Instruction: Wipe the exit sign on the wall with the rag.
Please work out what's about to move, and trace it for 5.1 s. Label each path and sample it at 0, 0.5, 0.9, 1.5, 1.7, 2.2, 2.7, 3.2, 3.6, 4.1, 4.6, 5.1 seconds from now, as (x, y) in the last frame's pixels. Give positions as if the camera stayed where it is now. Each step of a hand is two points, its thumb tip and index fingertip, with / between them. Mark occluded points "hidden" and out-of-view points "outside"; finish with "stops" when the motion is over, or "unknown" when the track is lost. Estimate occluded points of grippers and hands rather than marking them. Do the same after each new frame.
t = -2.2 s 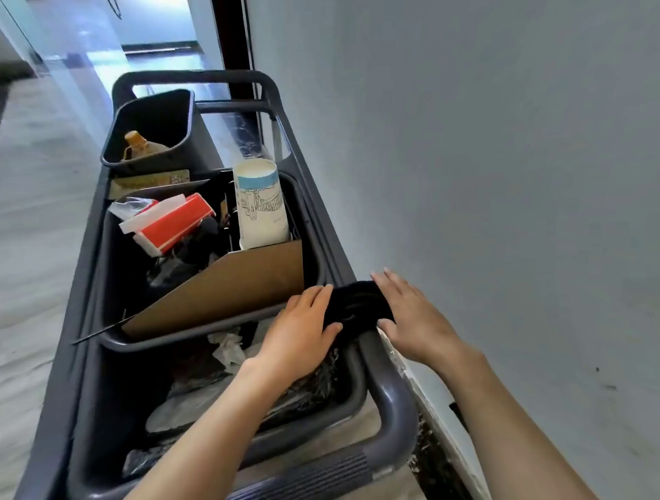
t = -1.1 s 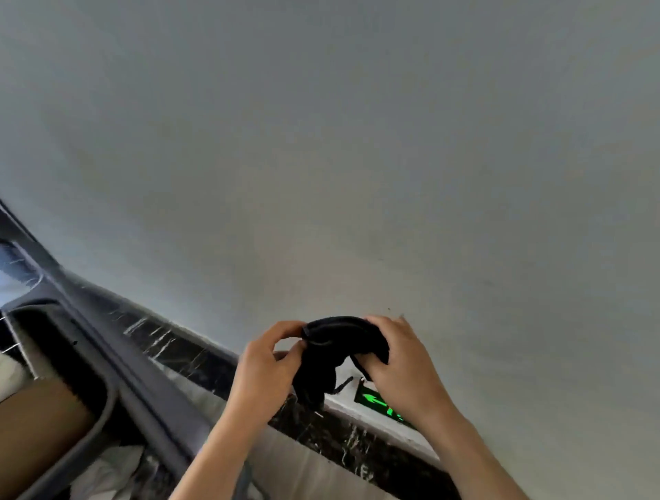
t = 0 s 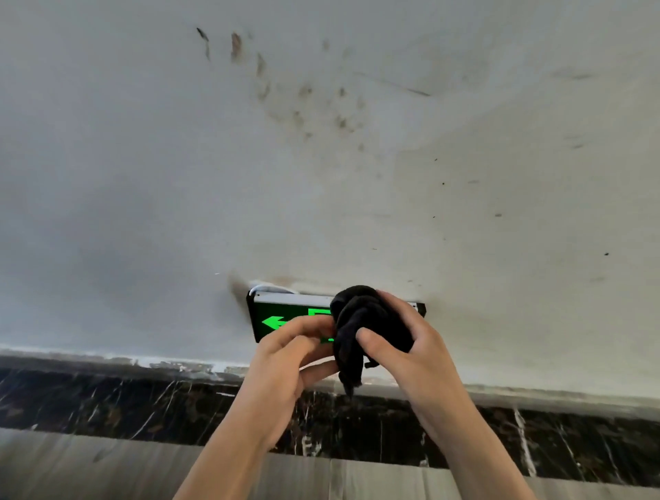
black rag: (363, 328) (355, 326) (361, 306) (306, 278) (266, 286) (274, 301) (309, 304) (357, 308) (376, 308) (385, 316) (428, 359) (417, 321)
left hand: (310, 344)/(341, 329) (288, 305)/(316, 307) (284, 177)/(286, 131) (314, 161)/(332, 119) stops
right hand: (358, 332)/(369, 290) (350, 322)/(356, 299) (356, 307)/(369, 278) (304, 290)/(301, 266) (268, 300)/(264, 279) (283, 325)/(275, 297) (316, 330)/(314, 299) (362, 333)/(358, 301) (376, 334)/(376, 304) (379, 346)/(388, 317) (428, 360)/(447, 333) (416, 314)/(431, 299)

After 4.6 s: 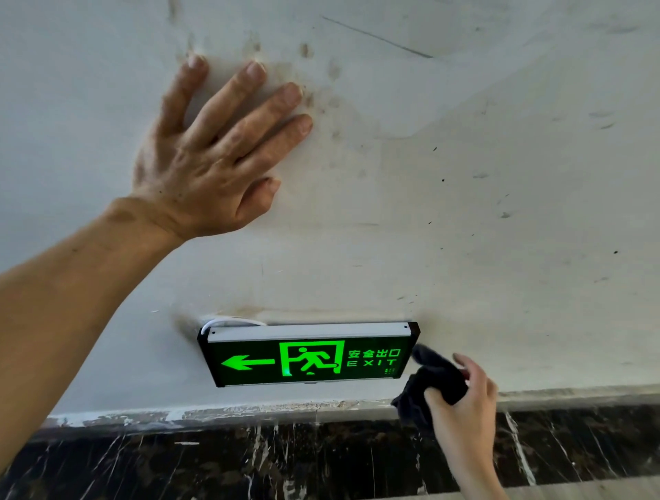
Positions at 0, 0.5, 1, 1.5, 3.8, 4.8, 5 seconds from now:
black rag: (428, 390) (411, 345) (399, 374) (391, 398) (293, 429) (343, 356) (309, 357)
right hand: (428, 390)/(447, 356) (409, 337)/(425, 317) (409, 365)/(414, 344) (395, 400)/(395, 389) (276, 408)/(290, 385) (337, 361)/(343, 341) (303, 364)/(309, 341)

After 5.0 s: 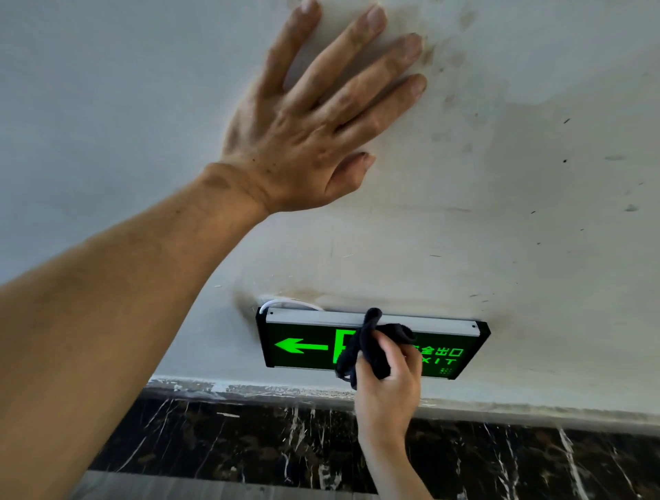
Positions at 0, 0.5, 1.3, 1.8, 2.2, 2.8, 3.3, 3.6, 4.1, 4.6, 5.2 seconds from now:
black rag: (368, 348) (287, 342) (269, 359) (303, 378) (369, 377) (428, 380) (437, 368) (433, 361) (308, 361) (261, 418) (424, 420)
left hand: (366, 128)/(407, 49) (367, 133)/(408, 53) (368, 131)/(411, 55) (367, 134)/(410, 58) (365, 133)/(406, 52) (363, 132)/(405, 52) (365, 132)/(407, 52) (364, 134)/(406, 52) (364, 134)/(404, 56) (369, 135)/(409, 51) (405, 369)/(406, 307)
right hand: (361, 354)/(369, 332) (275, 358)/(277, 331) (263, 388)/(259, 358) (305, 401)/(299, 360) (376, 390)/(372, 362) (431, 377)/(440, 363) (440, 363)/(454, 349) (428, 361)/(438, 341) (310, 375)/(304, 342) (268, 427)/(251, 397) (435, 433)/(428, 378)

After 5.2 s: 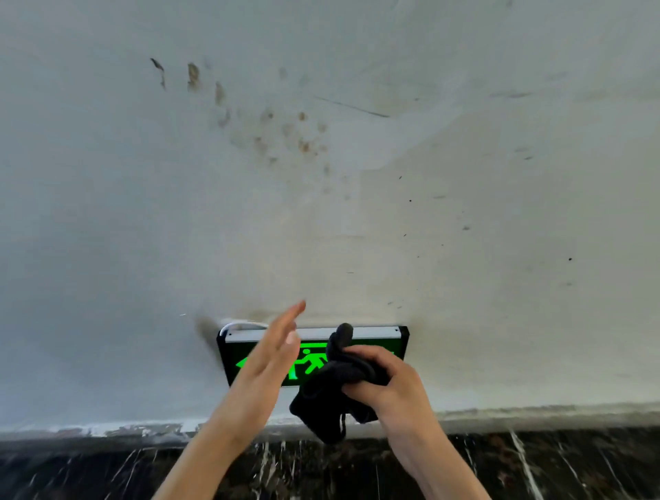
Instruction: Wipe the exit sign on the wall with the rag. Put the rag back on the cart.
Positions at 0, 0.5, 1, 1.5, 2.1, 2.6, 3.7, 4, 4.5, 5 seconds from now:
black rag: (335, 387) (300, 398) (241, 387) (185, 332) (210, 347) (219, 385) (288, 365) (343, 376) (417, 269) hidden
left hand: (306, 339)/(313, 302) (304, 401)/(298, 375) (229, 390)/(232, 379) (200, 350)/(172, 313) (218, 365)/(208, 335) (220, 398)/(221, 370) (277, 342)/(294, 321) (353, 370)/(342, 338) (394, 315)/(380, 266) unknown
right hand: (343, 395)/(337, 355) (305, 360)/(300, 332) (293, 260)/(290, 216) (292, 254)/(290, 216) (291, 254)/(290, 216) (290, 254)/(290, 214) (333, 308)/(336, 262) (353, 375)/(351, 331) (457, 243)/(450, 219) unknown

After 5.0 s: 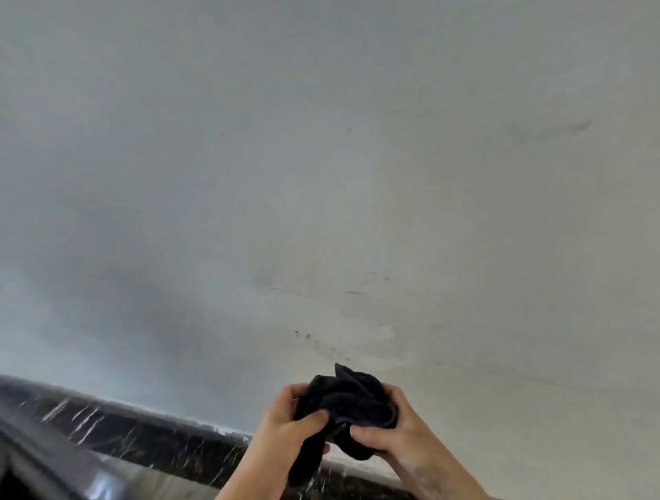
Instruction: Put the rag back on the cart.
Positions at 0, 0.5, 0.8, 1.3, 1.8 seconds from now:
black rag: (342, 410) (216, 465) (90, 465) (27, 458) (67, 463)
left hand: (329, 423)/(319, 399) (190, 479)/(197, 452) (54, 496)/(73, 477) outside outside
right hand: (353, 448)/(359, 395) (239, 441)/(229, 430) (137, 430)/(129, 422) (74, 411)/(69, 402) (115, 435)/(105, 428)

